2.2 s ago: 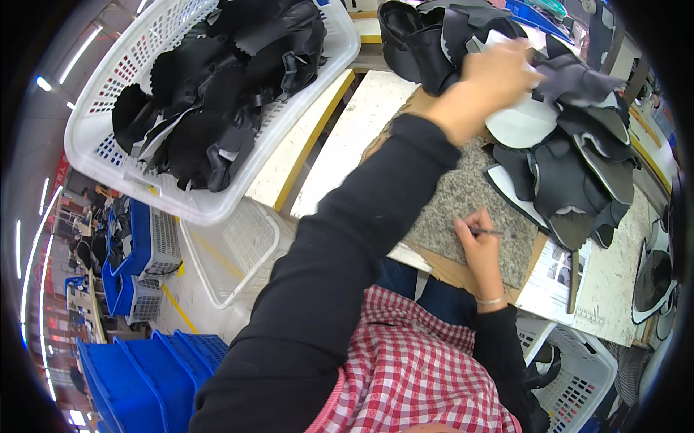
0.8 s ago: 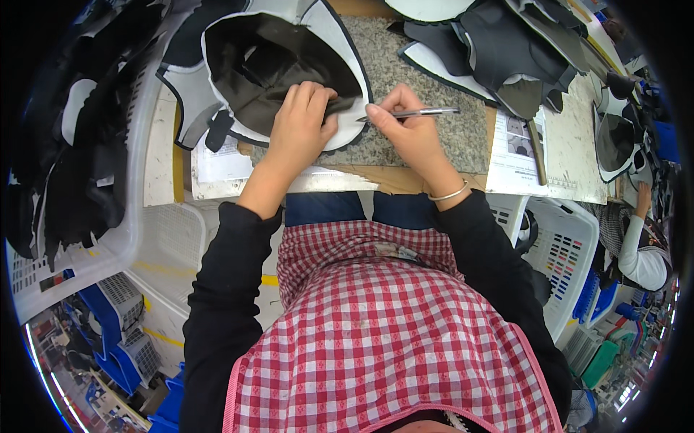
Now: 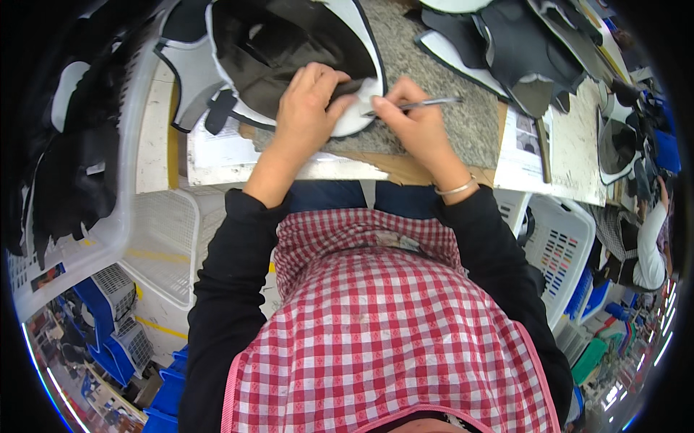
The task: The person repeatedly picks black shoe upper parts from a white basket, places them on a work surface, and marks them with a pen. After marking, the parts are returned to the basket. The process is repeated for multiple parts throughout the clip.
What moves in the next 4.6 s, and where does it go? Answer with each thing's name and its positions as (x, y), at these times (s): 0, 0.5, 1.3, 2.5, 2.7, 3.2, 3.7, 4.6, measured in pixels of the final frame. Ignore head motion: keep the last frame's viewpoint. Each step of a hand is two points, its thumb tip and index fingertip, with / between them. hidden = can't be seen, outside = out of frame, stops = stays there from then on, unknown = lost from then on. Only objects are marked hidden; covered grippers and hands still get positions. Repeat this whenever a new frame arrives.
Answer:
pen: (418, 104) (374, 61) hidden (508, 143) (493, 135) (455, 124) (480, 127) (457, 141)
black shoe upper with white lining: (282, 60) (274, 54) hidden hidden hidden hidden hidden (566, 8)
black shoe upper with white lining: hidden outside hidden (378, 65) (373, 49) (373, 54) (389, 61) (478, 56)
left hand: (357, 100)/(351, 80) (173, 5)/outside unknown
right hand: (376, 100)/(386, 107) (345, 54)/(368, 39) unknown

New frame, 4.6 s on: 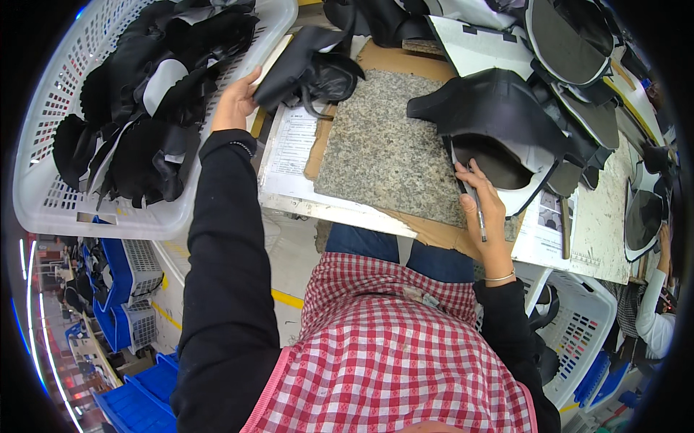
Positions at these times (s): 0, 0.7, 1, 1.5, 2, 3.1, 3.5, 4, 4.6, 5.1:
pen: (478, 211) (489, 240) (436, 184) (434, 186) (440, 179) (505, 180) (499, 191) (438, 190) (440, 190) (452, 194)
black shoe upper with white lining: (501, 135) (496, 155) stops
black shoe upper with white lining: (307, 71) (335, 99) (344, 126) (344, 131) (350, 137) (316, 90) stops
black shoe upper with white lining: (152, 160) (152, 160) (152, 160) (152, 160) (152, 160) (156, 157) (237, 80) (349, 125) (352, 130) (349, 138)
left hand: (260, 65)/(256, 73) (369, 163)/(386, 140) (387, 193)/(398, 156) (387, 199)/(400, 158) (334, 118)/(313, 81) (143, 167)/(121, 166) (253, 118)/(247, 119) (386, 205)/(380, 158) (385, 206)/(380, 161) (323, 83)/(307, 50)
right hand: (461, 193)/(462, 177) (461, 215)/(444, 202) (408, 175)/(419, 178) (402, 179)/(415, 185) (416, 171)/(421, 171) (487, 165)/(486, 169) (485, 175)/(479, 173) (408, 180)/(418, 182) (410, 180)/(422, 186) (425, 182)/(435, 189)

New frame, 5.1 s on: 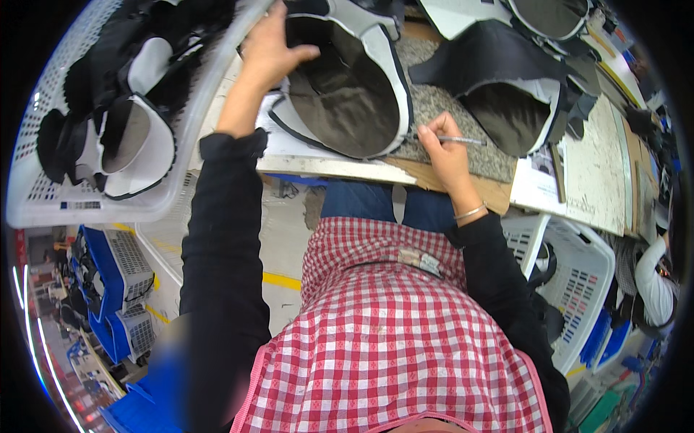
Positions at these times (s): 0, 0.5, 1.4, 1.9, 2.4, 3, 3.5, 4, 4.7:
pen: (447, 139) (454, 144) (455, 141) (435, 132) (433, 130) (445, 135) (449, 137) (447, 142) (447, 128)
black shoe upper with white lining: (342, 87) outside (398, 51) stops
black shoe upper with white lining: (130, 146) (130, 146) (102, 63) (335, 91) (335, 94) (328, 91) outside (482, 23) (482, 23)
black shoe upper with white lining: (154, 63) (154, 63) (154, 63) (154, 63) (154, 63) (154, 63) (154, 63) (161, 68) (305, 101)
left hand: (313, 40)/(297, 10) outside (150, 54)/(149, 42) (375, 141)/(381, 99) (375, 146)/(383, 100) (287, 53)/(281, 36) outside (180, 80)/(172, 71) (366, 144)/(369, 102)
right hand: (419, 128)/(429, 135) (424, 135)/(434, 140) (428, 131)/(437, 138) (403, 127)/(414, 130) (399, 124)/(412, 130) (411, 126)/(420, 132) (415, 130)/(425, 136) (415, 137)/(427, 142) (416, 121)/(421, 123)

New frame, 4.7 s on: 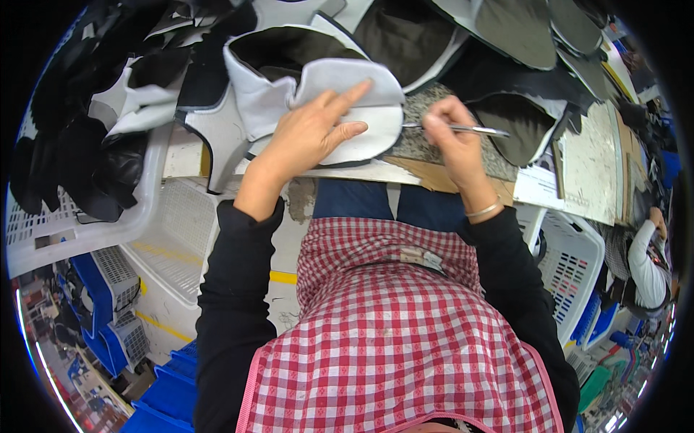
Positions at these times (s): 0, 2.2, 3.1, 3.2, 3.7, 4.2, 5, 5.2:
pen: (458, 128) hidden (467, 129) (467, 135) (465, 139) (459, 136) (464, 139) (470, 142)
black shoe upper with white lining: (298, 97) outside hidden hidden hidden hidden outside outside
black shoe upper with white lining: (103, 168) (188, 128) (360, 85) (359, 85) (358, 90) (356, 89) outside outside
left hand: (365, 142)/(368, 95) (201, 173)/(196, 151) (403, 125)/(397, 104) (404, 122)/(395, 101) (398, 117)/(393, 103) (396, 118)/(392, 104) unknown

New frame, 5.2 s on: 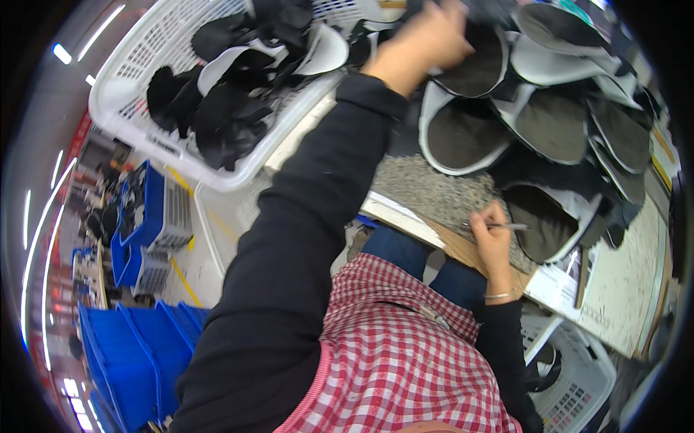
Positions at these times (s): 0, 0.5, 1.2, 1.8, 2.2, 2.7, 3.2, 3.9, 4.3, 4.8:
pen: (499, 226) (505, 228) (490, 209) (477, 200) (480, 199) (489, 209) (492, 210) (480, 212) (474, 197) (452, 190)
black shoe upper with white lining: (230, 128) (235, 126) (394, 141) (397, 142) (397, 143) (391, 133) (419, 30) (459, 128) stops
black shoe upper with white lining: (239, 67) (239, 67) (239, 67) (239, 67) (239, 67) (239, 67) (239, 67) (233, 57) (381, 136) (382, 143)
left hand: (456, 41)/(444, 6) (213, 115)/(197, 110) (435, 200)/(432, 170) (432, 183)/(436, 165) (433, 185)/(436, 165) (354, 116)/(339, 122) outside (211, 48)/(201, 56) (420, 189)/(431, 179) (407, 179)/(426, 175)
right hand: (472, 213)/(480, 225) (476, 216)/(486, 226) (462, 196)/(470, 201) (452, 187)/(463, 196) (455, 187)/(465, 197) (462, 190)/(470, 202) (464, 196)/(472, 207) (451, 204)/(461, 209) (440, 188)/(448, 182) (421, 180)/(433, 189)

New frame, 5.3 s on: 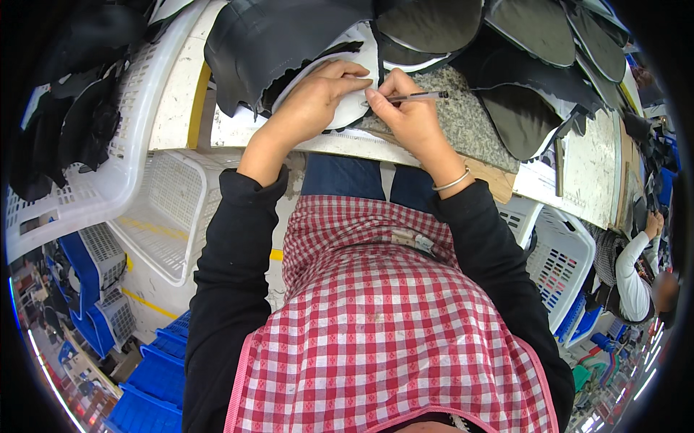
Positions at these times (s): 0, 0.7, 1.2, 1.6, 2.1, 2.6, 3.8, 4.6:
pen: (407, 97) outside hidden (635, 128) (643, 173) (644, 228) (444, 104) (430, 91)
black shoe upper with white lining: (291, 56) outside hidden hidden hidden hidden hidden hidden
black shoe upper with white lining: hidden (281, 71) outside (524, 38) (518, 43) stops
black shoe upper with white lining: outside outside outside outside outside (112, 0) (333, 70) (324, 69)
left hand: (343, 93)/(365, 80) (197, 70)/(191, 51) unknown
right hand: (367, 94)/(383, 99) outside unknown

